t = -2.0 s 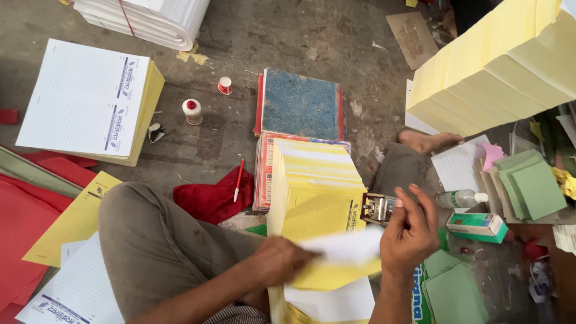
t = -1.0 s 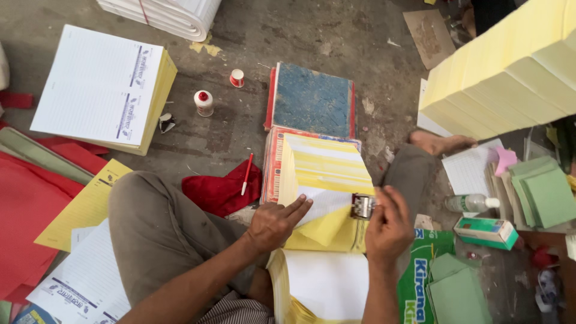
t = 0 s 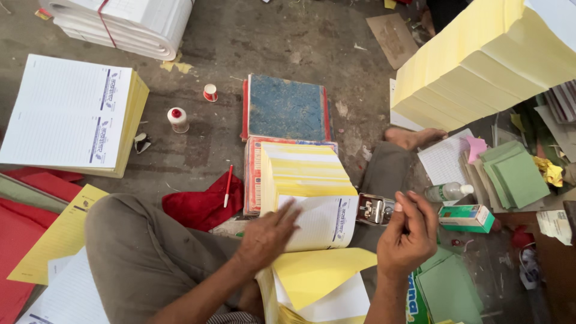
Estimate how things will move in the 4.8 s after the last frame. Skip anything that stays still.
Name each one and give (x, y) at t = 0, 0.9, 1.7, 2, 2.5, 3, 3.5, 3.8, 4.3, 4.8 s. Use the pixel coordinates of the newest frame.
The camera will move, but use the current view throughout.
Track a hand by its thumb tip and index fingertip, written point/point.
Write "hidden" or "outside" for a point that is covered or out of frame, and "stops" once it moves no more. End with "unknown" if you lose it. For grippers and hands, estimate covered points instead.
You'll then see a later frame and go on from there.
metal numbering stamp: (378, 211) (342, 207) (337, 207) (378, 213) (368, 204) (340, 204) (344, 204) (370, 198) (351, 210) (346, 207)
left hand: (296, 232)/(295, 213) (328, 206)/(319, 188) (331, 203)/(327, 186) (295, 213)/(294, 196) (294, 280)/(307, 263) (280, 219)/(290, 203) (297, 232)/(303, 213) (274, 216)/(285, 206) (294, 222)/(295, 202) (301, 243)/(308, 218)
right hand: (400, 204)/(401, 195) (350, 203)/(348, 195) (349, 203)/(347, 193) (403, 211)/(402, 207) (388, 198)/(389, 190) (356, 196)/(354, 184) (360, 195)/(359, 185) (390, 200)/(390, 192) (363, 201)/(361, 190) (361, 198)/(358, 186)

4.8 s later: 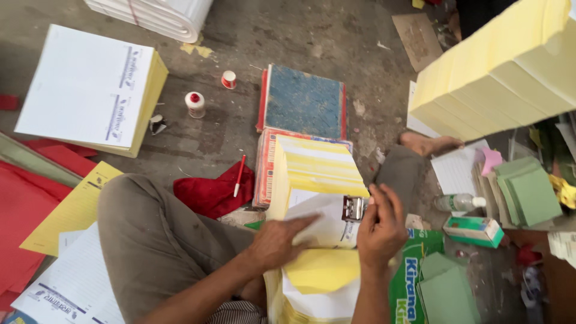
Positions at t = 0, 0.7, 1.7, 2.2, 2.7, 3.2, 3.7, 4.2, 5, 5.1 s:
metal numbering stamp: (356, 209) (350, 206) (360, 202) (362, 198) (368, 202) (369, 200) (365, 207) (357, 202) (367, 200) (362, 196)
left hand: (307, 241)/(315, 217) (290, 211)/(300, 195) (289, 211)/(301, 200) (288, 209)/(301, 196) (303, 258)/(319, 233) (288, 209)/(298, 197) (304, 243)/(312, 215) (305, 241)/(311, 214) (284, 214)/(300, 201) (290, 221)/(302, 207)
right hand: (372, 200)/(370, 188) (366, 201)/(363, 188) (373, 198)/(373, 185) (374, 194)/(375, 184) (387, 195)/(388, 185) (388, 202)/(390, 193) (381, 198)/(381, 187) (375, 199)/(374, 187) (384, 197)/(384, 187) (383, 195)/(382, 186)

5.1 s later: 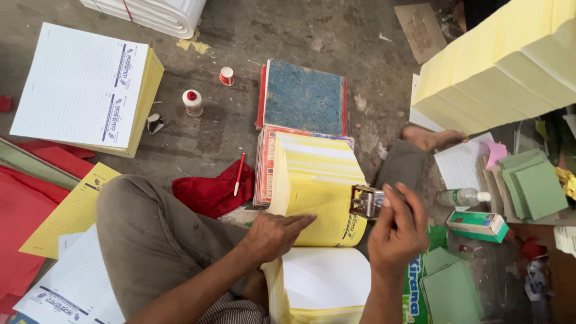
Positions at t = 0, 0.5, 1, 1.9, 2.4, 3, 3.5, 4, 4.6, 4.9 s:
metal numbering stamp: (370, 202) (382, 209) (388, 217) (388, 217) (389, 222) (408, 235) (417, 224) (384, 207) (367, 202) (399, 209)
thick pad of yellow and white forms: (319, 228) (320, 232) (322, 233) (323, 233) (322, 234) (321, 235) (324, 233) (318, 227) (313, 226) (312, 237)
left hand: (296, 226)/(309, 212) (289, 227)/(305, 214) (288, 220)/(304, 207) (290, 220)/(304, 211) (288, 224)/(304, 209) (298, 215)/(294, 195) (293, 226)/(300, 223) (302, 299)/(307, 286) (298, 228)/(295, 225) (278, 225)/(287, 212)
right hand: (391, 203)/(390, 193) (400, 203)/(402, 197) (406, 208)/(410, 201) (407, 206)/(410, 198) (404, 209)/(407, 201) (411, 218)/(413, 210) (429, 215)/(433, 207) (395, 197)/(398, 188) (380, 199)/(379, 190) (399, 194)/(398, 185)

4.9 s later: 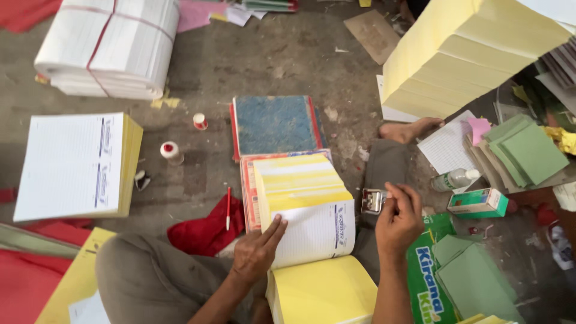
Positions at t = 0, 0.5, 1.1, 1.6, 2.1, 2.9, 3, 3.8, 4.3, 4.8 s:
metal numbering stamp: (375, 202) (375, 200) (386, 206) (386, 206) (386, 206) (386, 206) (386, 206) (386, 206) (387, 197) (366, 206)
thick pad of yellow and white forms: (311, 240) (322, 241) (325, 229) (325, 226) (324, 235) (335, 242) (339, 236) (321, 242) (336, 235) (326, 231)
left hand: (278, 230)/(284, 216) (297, 274)/(304, 267) (302, 220)/(276, 189) (299, 214)/(278, 194) (296, 213)/(282, 185) (318, 188)/(307, 202) (323, 192)/(313, 206) (309, 197)/(300, 205) (306, 242)/(315, 235) (295, 219)/(307, 204)
right hand: (393, 192)/(390, 182) (371, 191)/(370, 185) (371, 201)/(363, 197) (358, 197)/(359, 188) (310, 256)/(322, 220) (317, 251)/(316, 224) (319, 249)/(316, 225) (327, 233)/(322, 221) (386, 197)/(387, 188) (380, 202)/(382, 194)

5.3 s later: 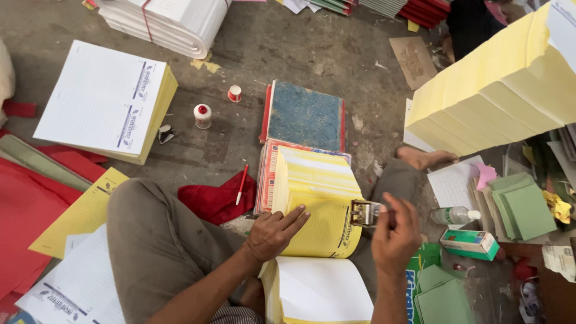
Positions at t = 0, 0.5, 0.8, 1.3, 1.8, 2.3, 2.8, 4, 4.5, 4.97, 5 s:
metal numbering stamp: (367, 213) (355, 219) (380, 217) (351, 219) (371, 218) (364, 212) (374, 214) (360, 215) (379, 223) stops
left hand: (292, 225)/(305, 213) (292, 226)/(305, 213) (303, 246)/(312, 240) (295, 226)/(302, 212) (310, 283)/(323, 265) (289, 225)/(303, 211) (305, 275)/(317, 266) (299, 252)/(311, 244) (295, 245)/(306, 238) stops
right hand: (383, 210)/(387, 200) (371, 214)/(371, 202) (399, 216)/(403, 209) (366, 211)/(368, 198) (392, 209)/(396, 197) (383, 210)/(385, 198) (395, 209)/(401, 196) (384, 207)/(387, 195) (400, 215)/(406, 205) stops

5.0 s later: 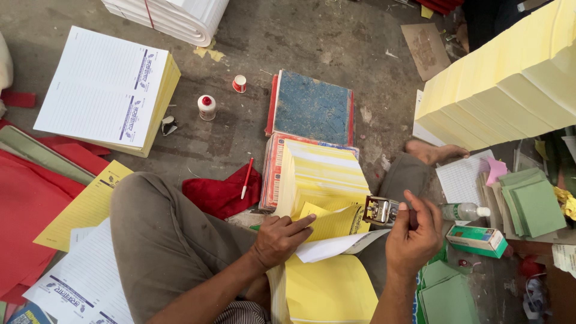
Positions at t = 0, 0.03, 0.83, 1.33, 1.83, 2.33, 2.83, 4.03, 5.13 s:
metal numbering stamp: (385, 212) (385, 212) (395, 216) (377, 210) (369, 212) (374, 212) (375, 205) (378, 208) (361, 211)
left hand: (302, 234)/(307, 230) (302, 234)/(307, 231) (306, 225)/(308, 218) (323, 271)/(326, 256) (296, 219)/(307, 207) (308, 231)/(315, 220) (302, 230)/(314, 221) (305, 256)/(320, 249) (299, 219)/(308, 206)
right hand: (403, 205)/(409, 195) (403, 205)/(409, 195) (414, 209)/(421, 199) (392, 200)/(397, 188) (384, 206)/(385, 194) (391, 205)/(395, 193) (394, 204)/(397, 192) (398, 202)/(400, 192) (372, 201)/(373, 188)

